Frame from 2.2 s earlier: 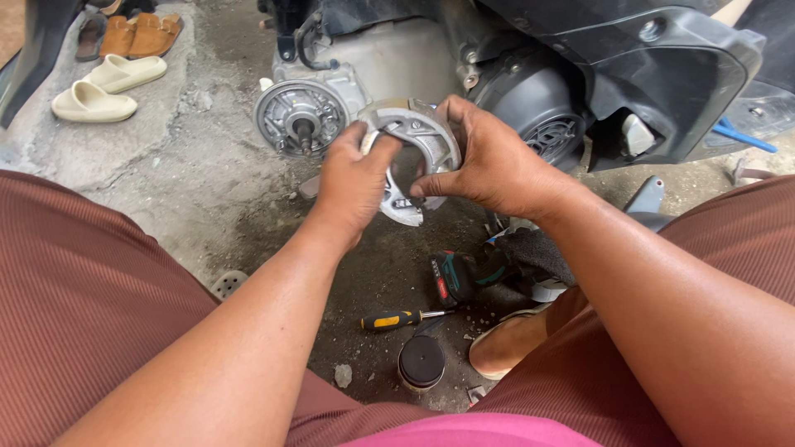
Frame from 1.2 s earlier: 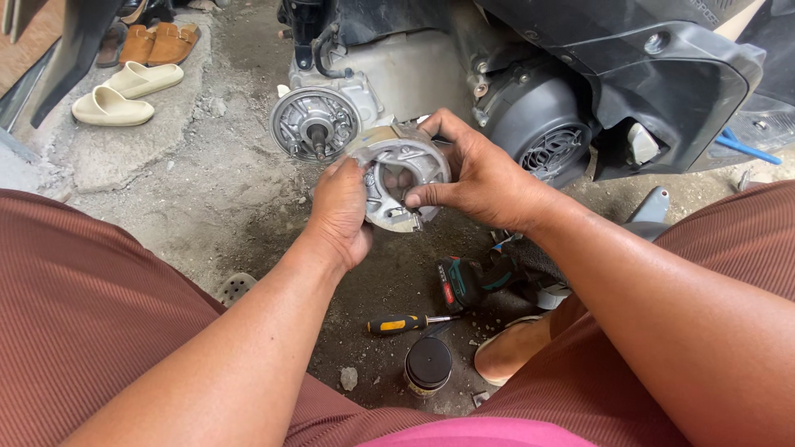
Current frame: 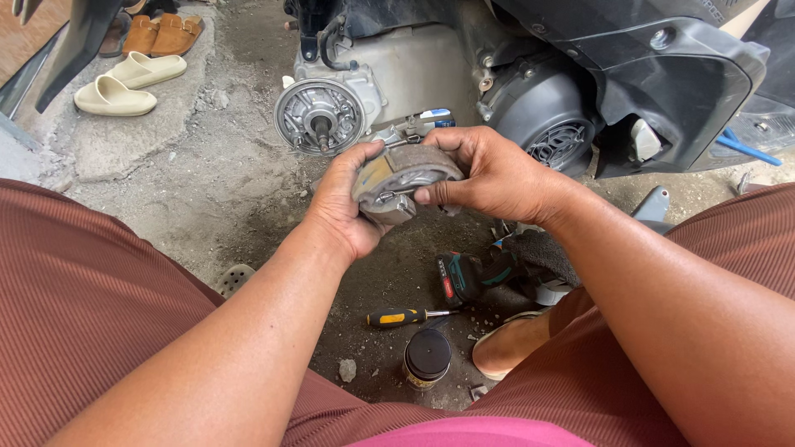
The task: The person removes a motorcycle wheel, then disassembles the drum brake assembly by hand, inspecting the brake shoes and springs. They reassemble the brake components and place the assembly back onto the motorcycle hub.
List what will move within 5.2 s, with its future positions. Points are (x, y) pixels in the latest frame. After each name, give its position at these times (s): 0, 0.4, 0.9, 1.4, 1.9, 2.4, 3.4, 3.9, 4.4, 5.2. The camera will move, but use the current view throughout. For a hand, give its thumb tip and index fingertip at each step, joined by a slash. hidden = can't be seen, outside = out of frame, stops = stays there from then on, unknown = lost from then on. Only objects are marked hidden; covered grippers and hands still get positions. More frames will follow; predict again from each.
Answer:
curved silver brake shoe: (376, 205) (379, 201) (376, 206) (371, 184) (369, 178) (365, 174) (387, 214) (369, 229) (373, 219) (385, 239)
curved silver brake shoe: (414, 164) (420, 157) (417, 164) (415, 148) (420, 146) (418, 152) (429, 146) (408, 162) (404, 160) (380, 173)
left hand: (375, 141)/(397, 150) (369, 130)/(394, 141) (365, 140)/(397, 149) (346, 150)/(368, 143) (379, 149)/(354, 134) (378, 159)/(345, 145) (399, 171)/(397, 158) (377, 163)/(383, 168) (364, 157)/(373, 168) (338, 170)/(358, 184)
right hand: (416, 198)/(411, 178) (416, 192)/(412, 168) (416, 198)/(418, 173) (405, 173)/(407, 155) (411, 163)/(416, 148) (437, 147)/(431, 126) (433, 146)/(414, 151) (412, 173)/(394, 162) (411, 180)/(400, 159) (456, 193)/(441, 214)

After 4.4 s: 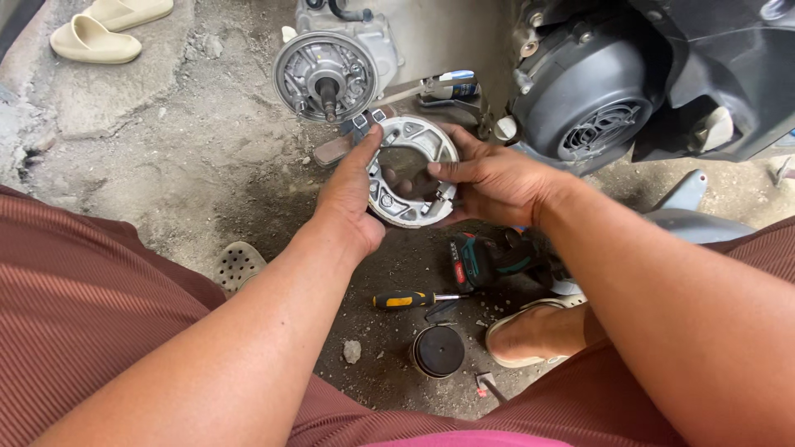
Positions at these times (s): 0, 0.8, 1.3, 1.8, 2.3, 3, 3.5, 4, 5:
curved silver brake shoe: (384, 202) (398, 227) (386, 222) (388, 217) (395, 185) (434, 183) (440, 177) (457, 199) (458, 227)
curved silver brake shoe: (425, 135) (395, 150) (378, 158) (375, 149) (366, 122) (388, 80) (394, 58) (409, 25) (392, 66)
small metal brake spring: hidden hidden hidden hidden hidden (444, 99) (452, 70) (475, 34) (445, 60)
left hand: (375, 129)/(385, 143) (345, 145)/(368, 161) (336, 158)/(355, 176) (328, 154)/(351, 167) (320, 134)/(350, 156) (332, 105)/(372, 120) (359, 90)/(387, 111) (394, 87)/(408, 86) (401, 111)/(422, 101)
right hand: (433, 160)/(418, 133) (477, 173)/(458, 196) (461, 328)/(463, 315) (455, 332)/(457, 319) (432, 252)/(432, 260) (451, 112)/(496, 87) (459, 85)/(495, 82) (493, 33)/(522, 26) (466, 68)/(469, 61)

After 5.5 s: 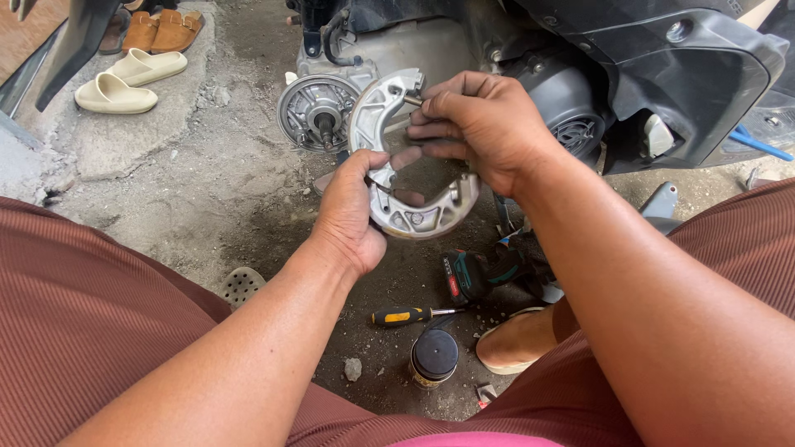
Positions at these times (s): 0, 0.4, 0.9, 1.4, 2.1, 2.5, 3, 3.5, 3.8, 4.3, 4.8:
curved silver brake shoe: (426, 219) (424, 206) (473, 215) (477, 224) (466, 172) (441, 154) (413, 156) (415, 154) (416, 163) (444, 153) (458, 133)
curved silver brake shoe: (370, 112) (367, 113) (373, 158) (377, 195) (383, 224) (376, 215) (375, 192) (359, 182) (362, 196) (376, 202) (385, 200)
small metal brake spring: (414, 101) (409, 97) (415, 116) (409, 130) hidden hidden hidden hidden hidden hidden hidden
left hand: (380, 157)/(396, 145) (382, 151)/(398, 143) (362, 101)/(403, 125) (395, 145)/(402, 147) (405, 169)/(418, 173) (398, 157)/(408, 159) (380, 135)/(391, 135) (374, 130)/(388, 130) (363, 136)/(385, 141) (375, 138)/(394, 145) (375, 124)/(397, 148)
right hand: (429, 103)/(427, 103) (425, 104)/(422, 100) (438, 110)/(434, 110) (439, 123)/(437, 134) (503, 98)/(473, 120) (462, 119)/(432, 126) (432, 121)/(403, 137) (425, 112)/(394, 98) (418, 120)/(387, 133) (419, 122)/(406, 119) (457, 83)/(427, 104)

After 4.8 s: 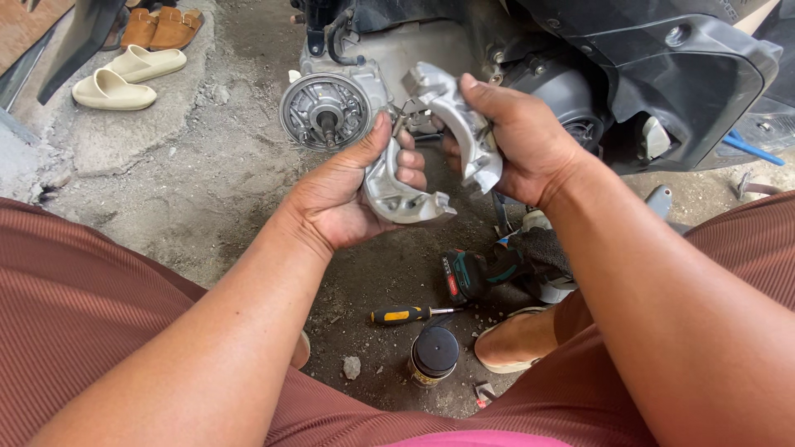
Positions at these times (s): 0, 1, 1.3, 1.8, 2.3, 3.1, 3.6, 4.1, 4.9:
curved silver brake shoe: (463, 128) (436, 179) (432, 173) (442, 171) (437, 154) (406, 159) (391, 190) (398, 193) (398, 170)
curved silver brake shoe: (389, 192) (390, 211) (391, 207) (391, 207) (380, 197) (376, 200) (356, 219) (352, 223) (360, 187)
left hand: (381, 116)/(402, 141) (393, 164)/(405, 163) (396, 161)/(401, 161) (395, 161)/(385, 162) (382, 154)/(387, 158) (363, 161)/(374, 164) (364, 172)/(371, 182) (361, 178)/(359, 194) (373, 156)/(370, 151)
right hand: (463, 77)/(432, 98) (434, 158)/(406, 140) (436, 156)/(411, 133) (430, 154)/(407, 129) (426, 122)/(402, 123) (418, 147)/(389, 145) (404, 168)/(376, 169) (401, 164)/(377, 157) (401, 141)/(381, 139)

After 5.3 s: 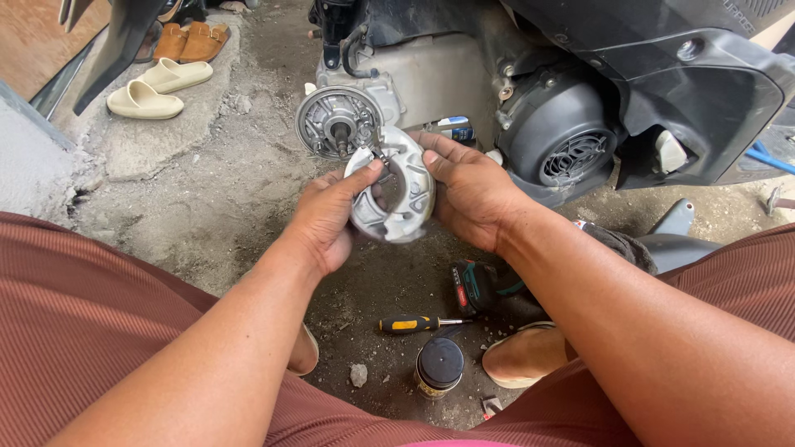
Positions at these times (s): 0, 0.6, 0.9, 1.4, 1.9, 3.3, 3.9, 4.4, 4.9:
curved silver brake shoe: (416, 186) (396, 192) (402, 197) (400, 199) (408, 200) (390, 187) (406, 210) (427, 196) (428, 178)
curved silver brake shoe: (363, 211) (347, 205) (339, 216) (333, 220) (350, 212) (342, 211) (349, 211) (368, 220) (372, 199)
left hand: (374, 165)/(377, 166) (374, 166)/(369, 167) (374, 169)/(369, 171) (368, 171)/(363, 180) (373, 170)/(370, 165) (357, 163)/(368, 168) (366, 167)/(376, 168) (379, 177)/(391, 173) (395, 157)/(393, 150)
right hand: (426, 149)/(396, 139) (402, 166)/(391, 157) (406, 164)/(390, 153) (402, 169)/(388, 160) (407, 170)/(399, 160) (396, 169)/(382, 161) (397, 162)/(386, 161) (419, 160)/(402, 164) (415, 146)/(392, 129)

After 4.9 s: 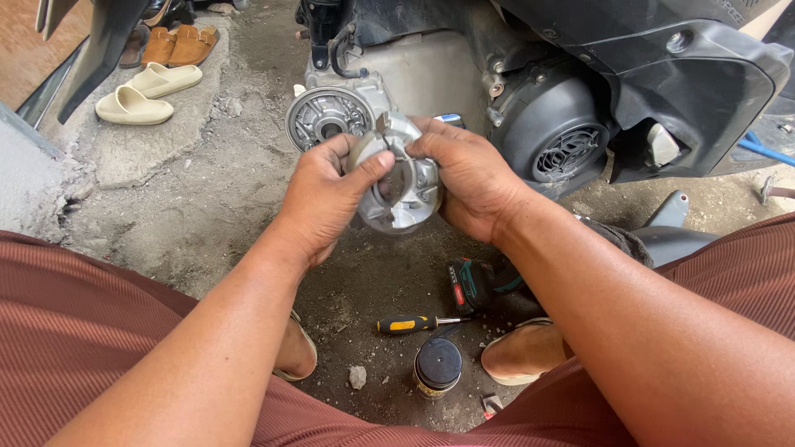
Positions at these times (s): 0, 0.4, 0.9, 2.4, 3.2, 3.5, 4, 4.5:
curved silver brake shoe: (422, 176) (418, 182) (411, 194) (427, 195) (416, 175) (411, 177) (410, 179) (412, 185)
curved silver brake shoe: (366, 199) (359, 199) (349, 210) (343, 228) (353, 200) (354, 202) (362, 205) (350, 207)
left hand: (388, 156)/(387, 148) (372, 141)/(355, 119) (373, 156)/(376, 142) (367, 154)/(372, 140) (360, 142)/(359, 123) (367, 146)/(346, 128) (374, 153)/(337, 132) (365, 153)/(347, 139)
right hand: (408, 144)/(385, 128) (392, 137)/(378, 119) (380, 156)/(378, 133) (397, 156)/(373, 130) (400, 139)/(378, 113) (391, 149)/(376, 130) (395, 140)/(381, 135) (389, 148)/(379, 130)

